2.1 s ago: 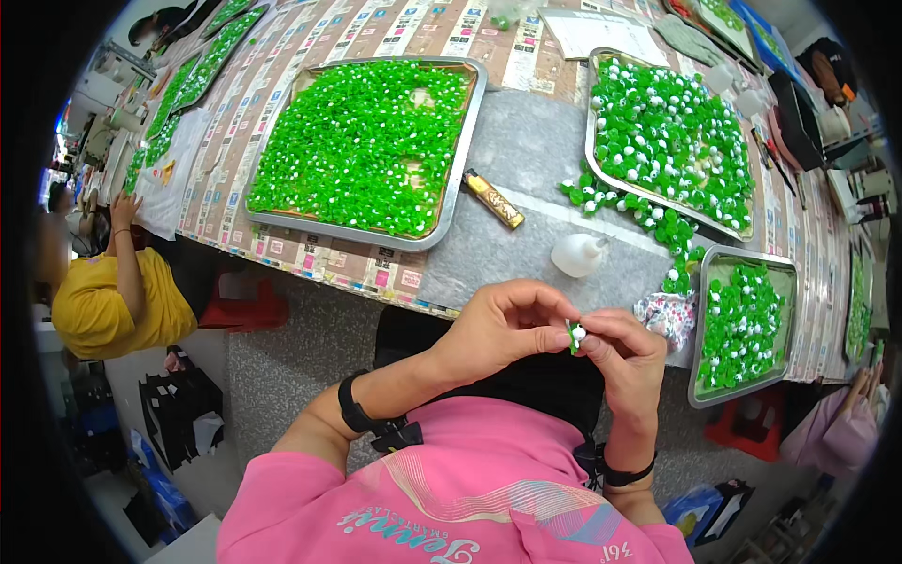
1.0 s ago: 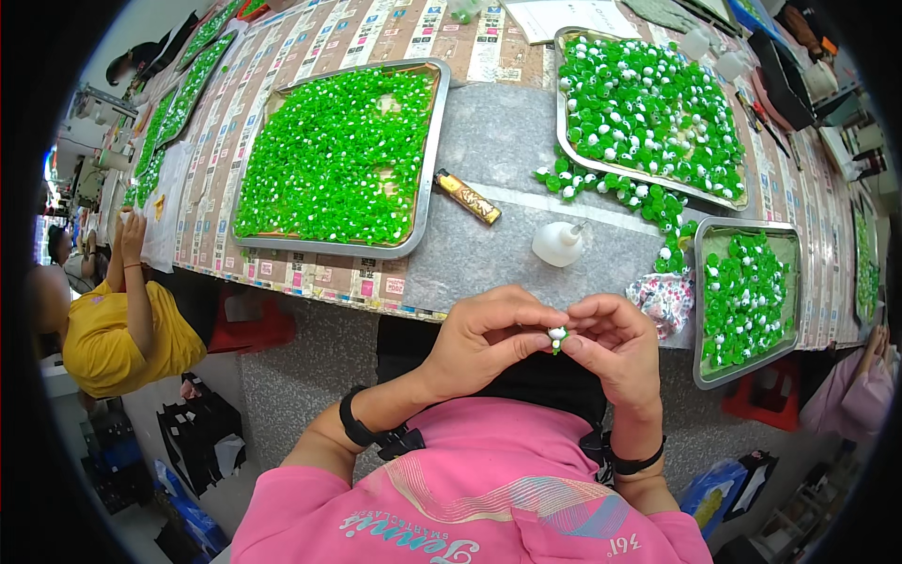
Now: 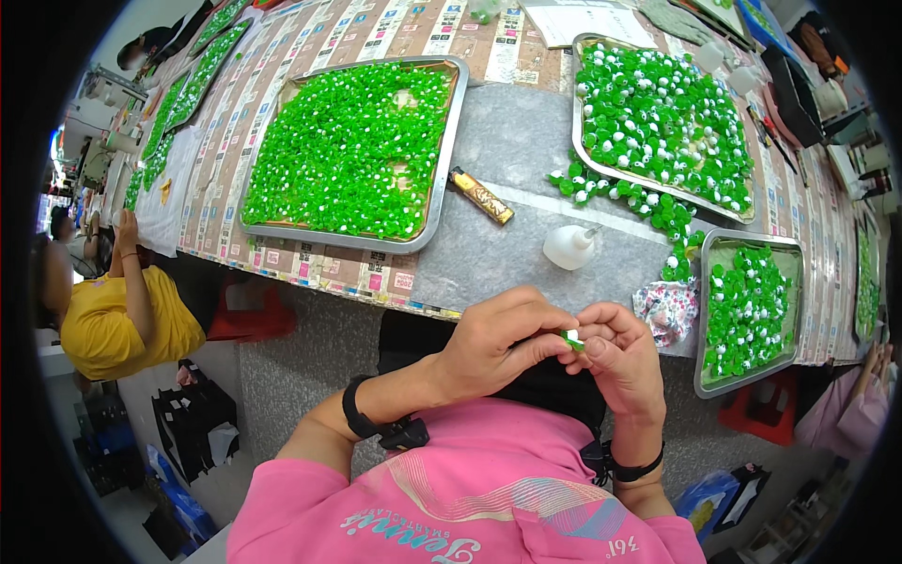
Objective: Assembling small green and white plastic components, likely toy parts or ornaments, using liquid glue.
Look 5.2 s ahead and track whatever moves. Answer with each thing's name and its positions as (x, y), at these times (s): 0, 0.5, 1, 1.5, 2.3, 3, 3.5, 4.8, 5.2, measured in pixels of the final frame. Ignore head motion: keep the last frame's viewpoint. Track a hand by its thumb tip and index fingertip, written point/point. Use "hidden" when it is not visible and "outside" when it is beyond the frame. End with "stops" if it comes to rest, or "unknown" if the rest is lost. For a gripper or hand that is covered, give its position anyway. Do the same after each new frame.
white plastic glue bottle: (569, 247) (569, 247) (569, 247) (569, 247) (569, 247) (569, 247) (569, 247) (587, 280) (621, 322)
small green plastic toy body: hidden hidden hidden hidden hidden hidden hidden (508, 268) (530, 283)
left hand: (565, 350)/(570, 325) (567, 347)/(567, 327) (570, 361)/(567, 339) (561, 351)/(578, 323) (559, 346)/(573, 322) (564, 343)/(577, 323) (532, 291)/(548, 265) (496, 268)/(509, 259) (517, 279)/(534, 271)
right hand: (590, 336)/(576, 317) (589, 333)/(566, 311) (585, 342)/(579, 321) (576, 355)/(594, 321) (568, 361)/(589, 322) (594, 345)/(596, 329) (720, 320)/(724, 312) (569, 294)/(589, 250) (597, 339)/(624, 291)

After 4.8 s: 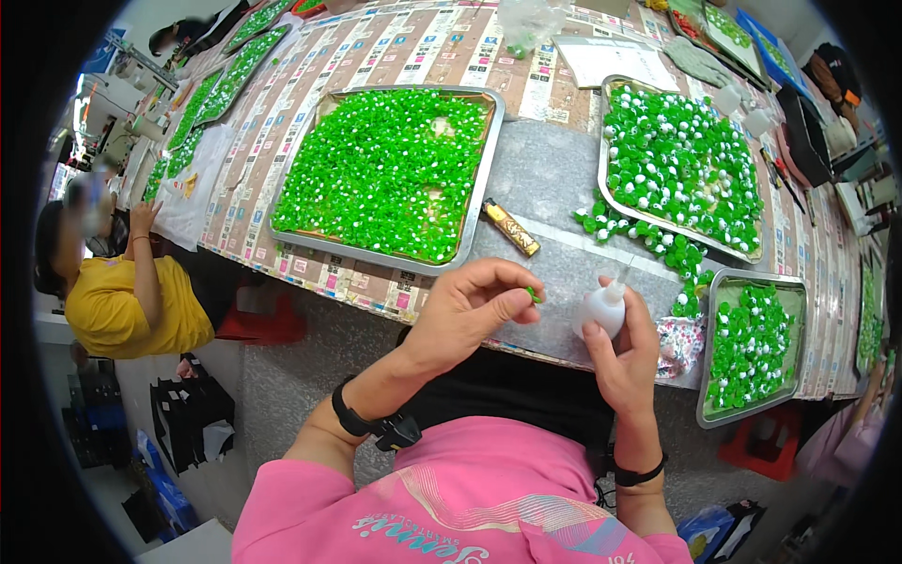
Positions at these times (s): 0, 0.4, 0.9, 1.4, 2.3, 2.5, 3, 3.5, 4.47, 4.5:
white plastic glue bottle: (603, 312) (633, 351) (653, 366) (656, 372) stops
small green plastic toy body: (533, 296) (551, 311) (558, 315) (551, 323) (561, 323) stops
left hand: (522, 295)/(534, 288) (539, 306)/(555, 301) (544, 314)/(550, 306) (539, 313)/(552, 317) (548, 325)/(556, 315) (547, 327)/(555, 314) (550, 325)/(559, 314) (550, 314)/(559, 319) (555, 323)/(561, 319) (555, 324)/(561, 319)
right hand: (585, 324)/(607, 283) (610, 366)/(637, 324) (625, 379)/(658, 351) (632, 387)/(661, 356) stops

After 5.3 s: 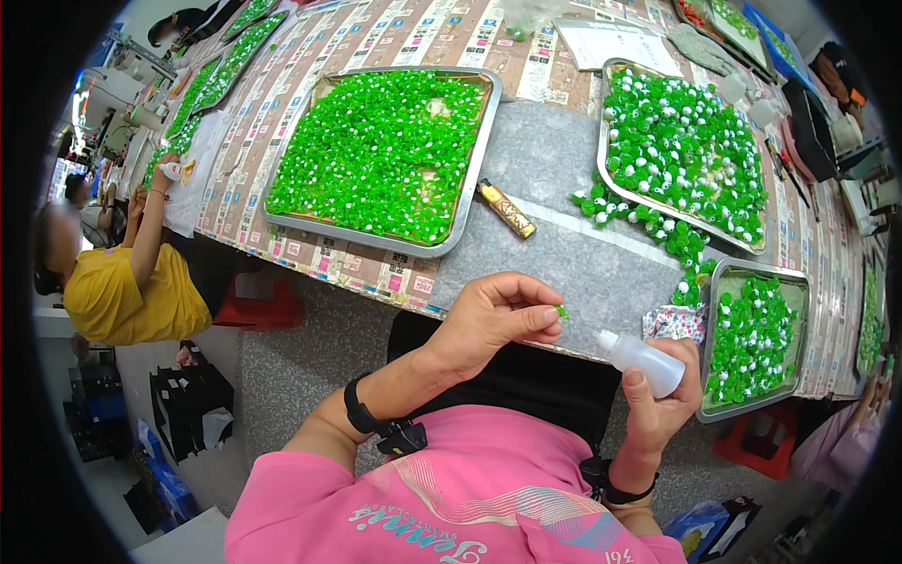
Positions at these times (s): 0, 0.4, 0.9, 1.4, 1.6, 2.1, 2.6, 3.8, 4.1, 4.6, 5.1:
white plastic glue bottle: (645, 364) (643, 361) (634, 323) (577, 267) stops
small green plastic toy body: (562, 312) (563, 310) (552, 308) (532, 311) (536, 312) (535, 313) (540, 317) (568, 344) (566, 347) (576, 348) (571, 360)
green and white plastic toy head: hidden hidden hidden hidden hidden (654, 294) hidden (577, 342) (575, 345) (585, 345) (576, 354)
left hand: (549, 311)/(554, 302) (553, 311)/(559, 303) (539, 308)/(545, 299) (519, 310)/(524, 301) (523, 308)/(532, 301) (522, 312)/(528, 305) (526, 315)/(532, 308) (560, 338)/(565, 332) (562, 343)/(566, 337) (564, 349)/(570, 342) (566, 357)/(580, 343)
right hand: (625, 369)/(650, 348) (621, 367)/(647, 347) (612, 325)/(635, 309) (640, 299)/(655, 271) (701, 314)/(706, 295) (687, 295)/(685, 276) (653, 299)/(657, 279) (579, 360)/(590, 345) (579, 361)/(585, 347) (590, 359)/(596, 343) (583, 364)/(586, 348)

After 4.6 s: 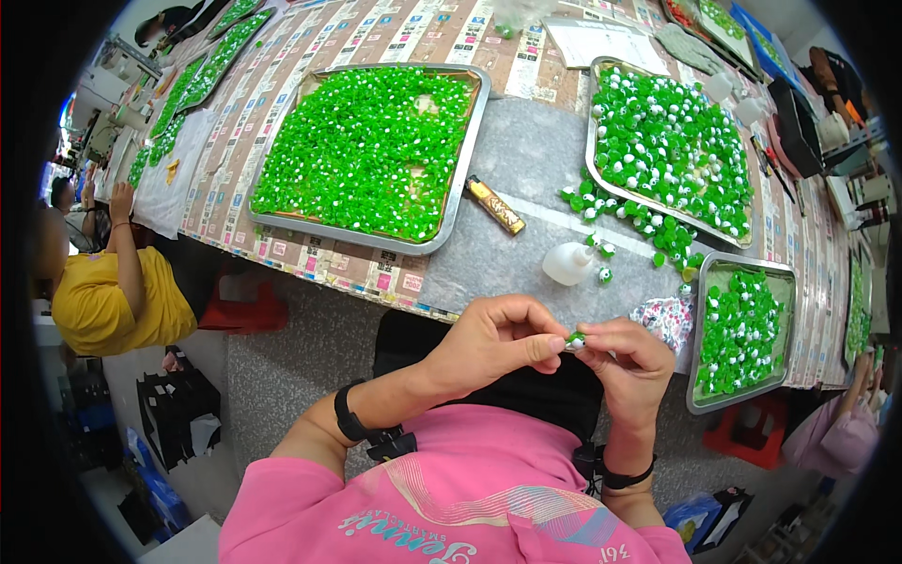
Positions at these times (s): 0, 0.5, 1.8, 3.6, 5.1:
small green plastic toy body: (568, 343) (563, 355) (559, 361) hidden hidden
left hand: (556, 344)/(561, 337) (559, 352)/(571, 338) (555, 353)/(567, 337) (556, 345)/(568, 330) (418, 202)/(421, 189)
right hand: (581, 353)/(587, 337) (575, 359)/(578, 342) (571, 357)/(584, 329) (600, 341)/(608, 331) (562, 283)/(577, 246)

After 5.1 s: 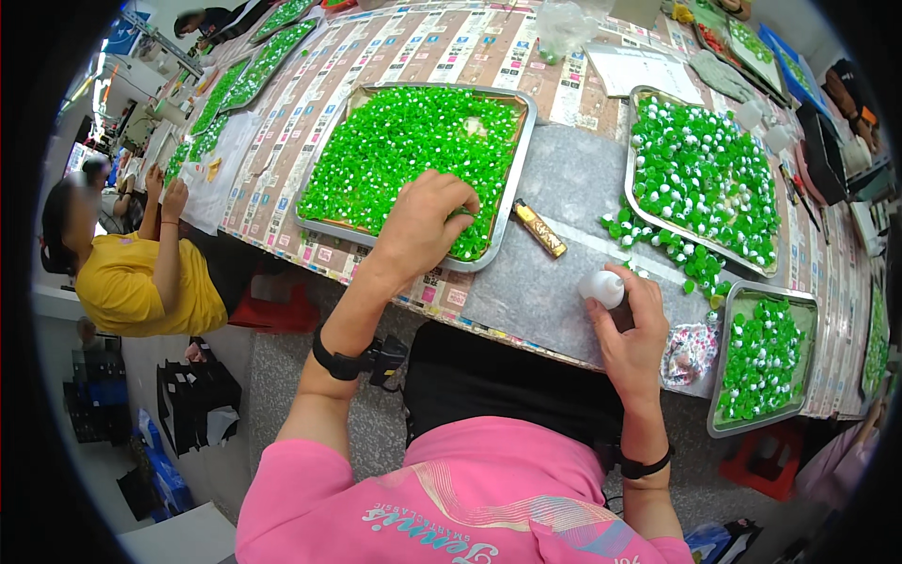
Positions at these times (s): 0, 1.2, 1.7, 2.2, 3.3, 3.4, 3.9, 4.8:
white plastic glue bottle: (602, 289) (660, 368) stops
left hand: (465, 221)/(469, 208) (563, 314)/(573, 301) (563, 321)/(569, 309) (565, 324)/(568, 306) (568, 323)/(575, 304) (568, 323)/(575, 304) (571, 317)/(575, 305) (573, 324)/(575, 307)
right hand: (597, 306)/(614, 271) (625, 376)/(661, 356) (629, 378)/(661, 358) stops

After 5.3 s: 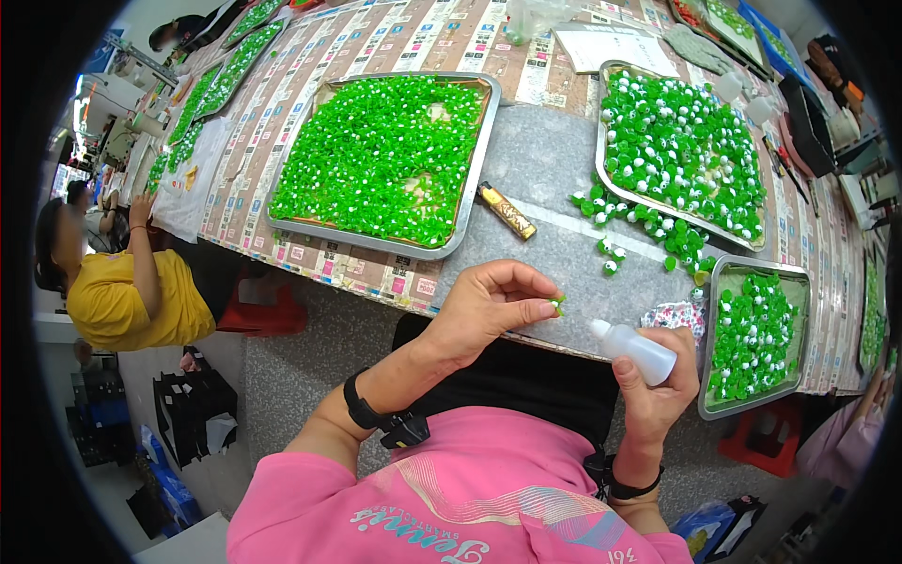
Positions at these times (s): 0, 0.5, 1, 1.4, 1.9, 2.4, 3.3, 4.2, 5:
white plastic glue bottle: (637, 354) (583, 284) (565, 272) stops
small green plastic toy body: (557, 306) (535, 303) (538, 311) (541, 319) (567, 329) (565, 332) (574, 347) stops
green and white plastic toy head: (610, 266) (610, 268) (609, 269) (615, 281) (582, 332) (575, 332) (582, 340) (580, 348) (578, 340)
left hand: (548, 310)/(549, 291) (525, 307)/(522, 287) (527, 314)/(527, 296) (532, 322)/(534, 306) (551, 329)/(555, 314) (555, 334)/(555, 319) (558, 339)/(564, 334) (567, 341)/(579, 331) (566, 340)/(575, 324)
right hand: (612, 358)/(643, 337) (571, 298)/(592, 272) (613, 286)/(620, 266) (610, 294)/(617, 277) (584, 346)/(585, 322) (578, 346)/(582, 324) (582, 356)/(592, 343) (585, 360)/(592, 346) (584, 353)/(587, 323)

